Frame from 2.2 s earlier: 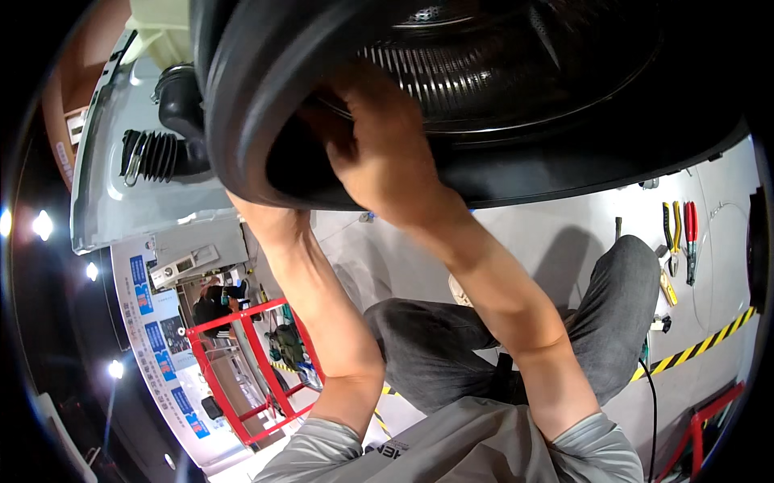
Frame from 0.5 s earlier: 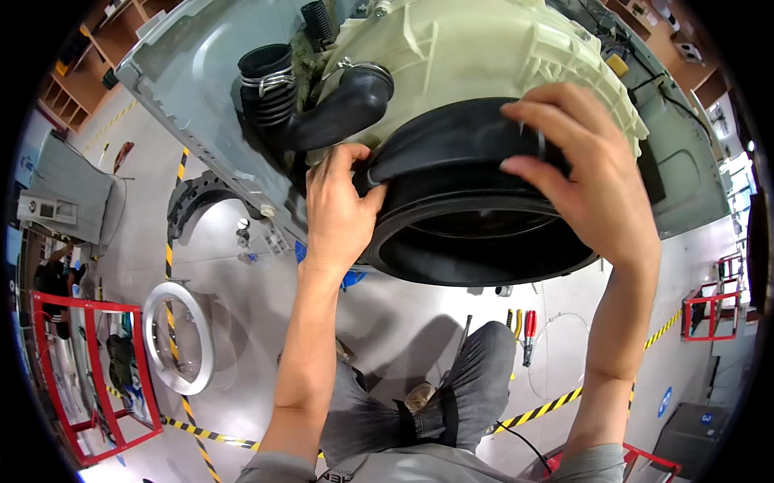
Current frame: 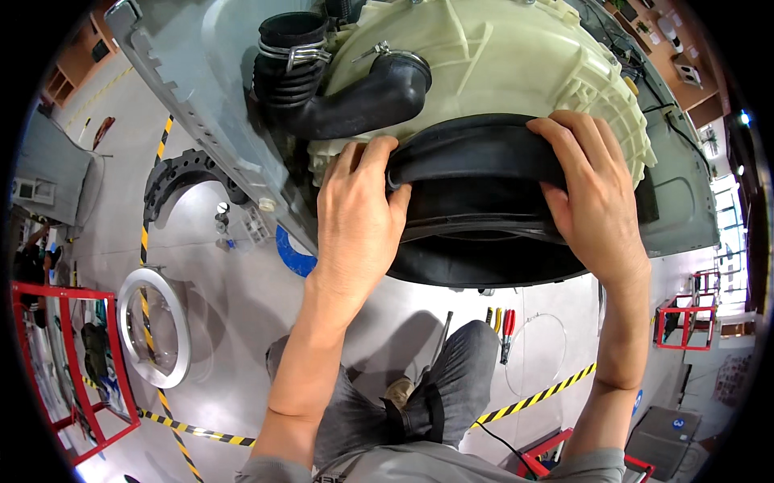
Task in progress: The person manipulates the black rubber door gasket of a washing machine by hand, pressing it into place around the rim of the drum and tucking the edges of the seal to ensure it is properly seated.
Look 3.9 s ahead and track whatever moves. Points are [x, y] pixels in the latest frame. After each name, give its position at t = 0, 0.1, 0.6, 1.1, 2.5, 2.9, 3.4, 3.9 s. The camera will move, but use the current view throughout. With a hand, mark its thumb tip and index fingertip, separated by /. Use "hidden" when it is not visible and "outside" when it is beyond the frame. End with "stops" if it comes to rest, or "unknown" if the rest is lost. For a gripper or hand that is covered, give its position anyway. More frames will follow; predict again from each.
black rubber door gasket: [478, 199] [473, 199] [479, 200] [475, 207] [523, 192] [522, 190] [518, 192] [527, 193]
left hand: [399, 185]/[393, 146] [396, 183]/[386, 146] [402, 187]/[394, 154] [400, 190]/[400, 160] [476, 154]/[499, 123] [480, 142]/[489, 124] [479, 155]/[498, 127] [473, 157]/[492, 132]
right hand: [555, 181]/[541, 128] [558, 184]/[542, 129] [561, 182]/[536, 106] [552, 189]/[545, 170] [556, 166]/[554, 124] [567, 167]/[573, 147] [559, 176]/[575, 145] [584, 185]/[591, 167]

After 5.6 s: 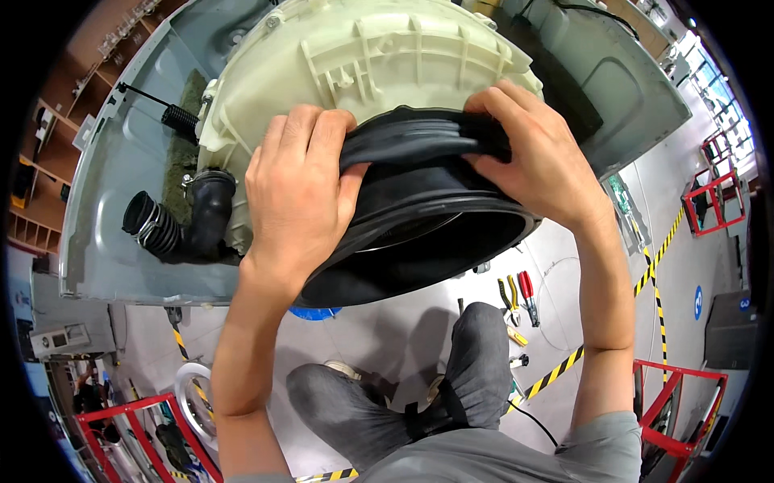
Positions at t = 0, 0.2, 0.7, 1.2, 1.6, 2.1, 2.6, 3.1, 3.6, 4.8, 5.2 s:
black rubber door gasket: [411, 203] [409, 201] [411, 201] [432, 194] [429, 195] [438, 204] [445, 186] [452, 192] [377, 277] [333, 269] [317, 273]
left hand: [352, 163]/[351, 129] [349, 167]/[348, 132] [368, 157]/[381, 109] [375, 156]/[386, 112] [395, 153]/[400, 106] [394, 152]/[404, 117] [393, 146]/[402, 111] [385, 131]/[410, 91] [397, 78]/[389, 56] [355, 38]/[338, 7] unknown
right hand: [469, 152]/[467, 111] [475, 146]/[476, 122] [458, 155]/[460, 142] [476, 157]/[481, 123] [477, 155]/[478, 137] [479, 176]/[483, 154] [481, 148]/[499, 127] [518, 163]/[529, 119] [460, 214]/[480, 192] [335, 206]/[347, 137] [341, 152]/[326, 138]

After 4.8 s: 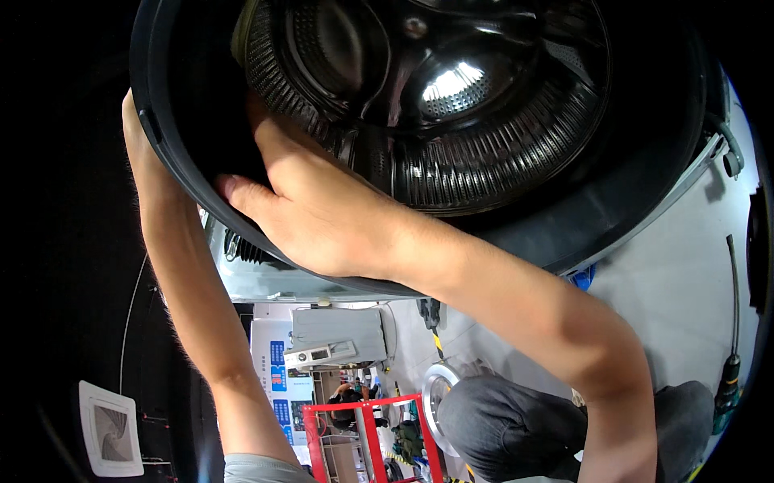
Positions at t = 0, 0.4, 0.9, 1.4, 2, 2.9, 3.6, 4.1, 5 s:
black rubber door gasket: [441, 229] [394, 241] [375, 249] [427, 244] [440, 247] [431, 241] [432, 241] [423, 236] [451, 224]
right hand: [225, 171]/[249, 100] [271, 109]/[250, 115] [269, 127]/[267, 120] [303, 247]/[299, 211] [344, 239]/[347, 213] [344, 216]/[338, 200] [328, 217]/[321, 194] [306, 206]/[301, 206] [310, 184]/[314, 173]

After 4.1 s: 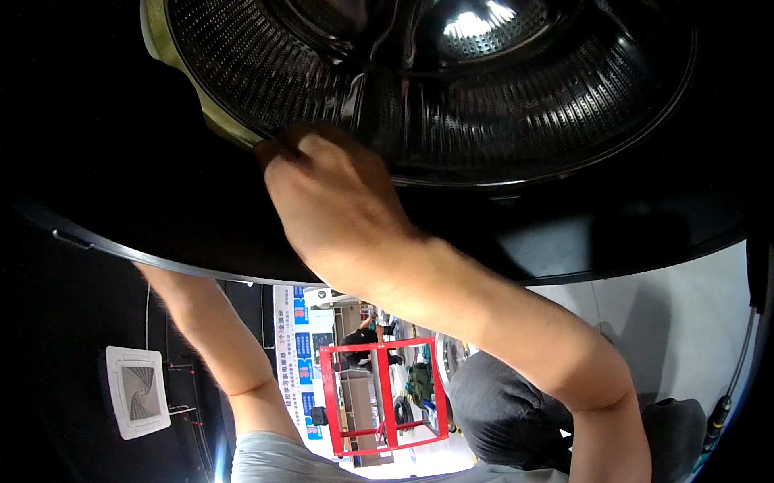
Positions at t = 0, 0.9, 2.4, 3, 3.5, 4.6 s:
black rubber door gasket: [429, 220] [465, 207] [481, 198] [471, 221] [501, 227] [212, 101]
right hand: [286, 187]/[282, 186] [290, 159]/[294, 145] [250, 141]/[242, 124] [267, 135]/[259, 120] [277, 113]/[263, 87] [311, 214]/[302, 175]

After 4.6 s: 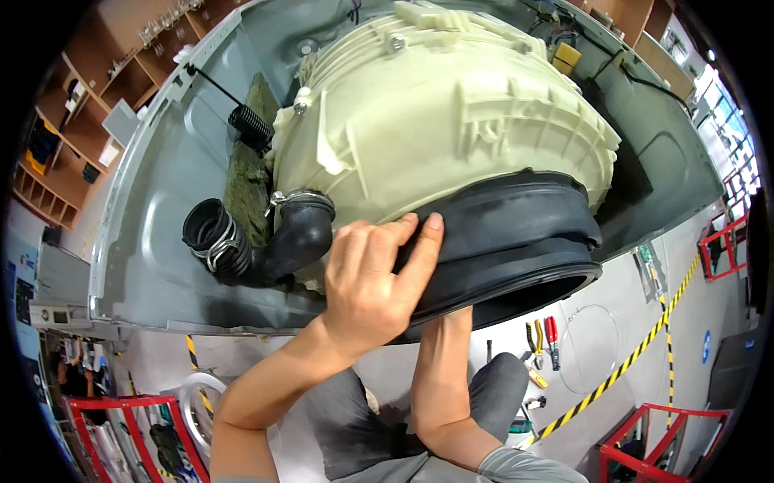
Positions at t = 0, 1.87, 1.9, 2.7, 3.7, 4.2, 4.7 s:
black rubber door gasket: [490, 248] [375, 316] [372, 316] [411, 307] [460, 308] [476, 297] [466, 301]
left hand: [411, 251]/[440, 218] [330, 299]/[311, 248] [324, 301]/[308, 249] [297, 302]/[285, 250] [582, 261]/[576, 227] [595, 260]/[582, 219] [592, 268]/[568, 210]
right hand: [413, 294]/[426, 273] [365, 304]/[374, 268] [364, 308]/[371, 270] [345, 305]/[349, 250] [592, 232]/[604, 211] [595, 224]/[612, 209] [594, 226]/[601, 206]

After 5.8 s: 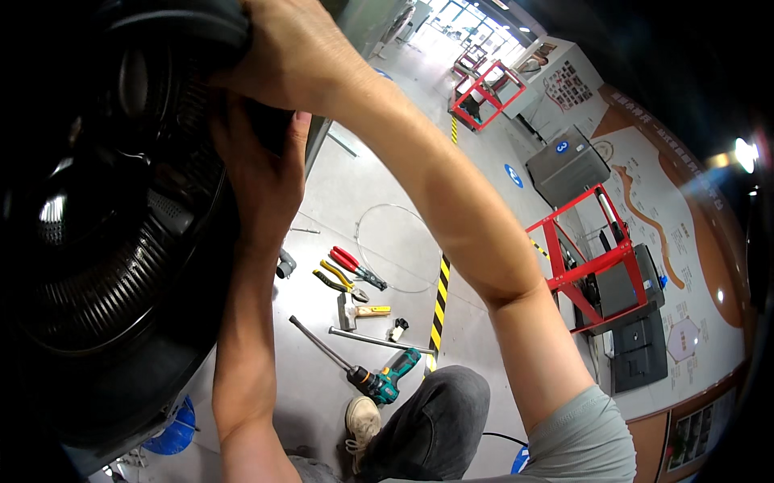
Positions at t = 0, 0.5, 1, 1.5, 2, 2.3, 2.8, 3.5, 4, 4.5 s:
black rubber door gasket: [193, 284] [169, 293] [182, 283] [192, 281] [187, 282] [191, 277] [186, 273] [189, 271] [151, 208] [153, 205]
left hand: [311, 119]/[243, 71] [337, 111]/[242, 70] [330, 98]/[237, 60] [335, 96]/[243, 54] [332, 89]/[229, 56] [327, 90]/[236, 45] [332, 91]/[221, 46] [330, 91]/[235, 42] [338, 87]/[235, 40] [333, 77]/[226, 27]
right hand: [217, 75]/[236, 33] [248, 58]/[253, 34] [237, 52]/[248, 36] [260, 34]/[252, 16] [241, 37]/[247, 2] [250, 42]/[254, 7] [249, 25]/outside [233, 24]/outside [223, 24]/outside outside

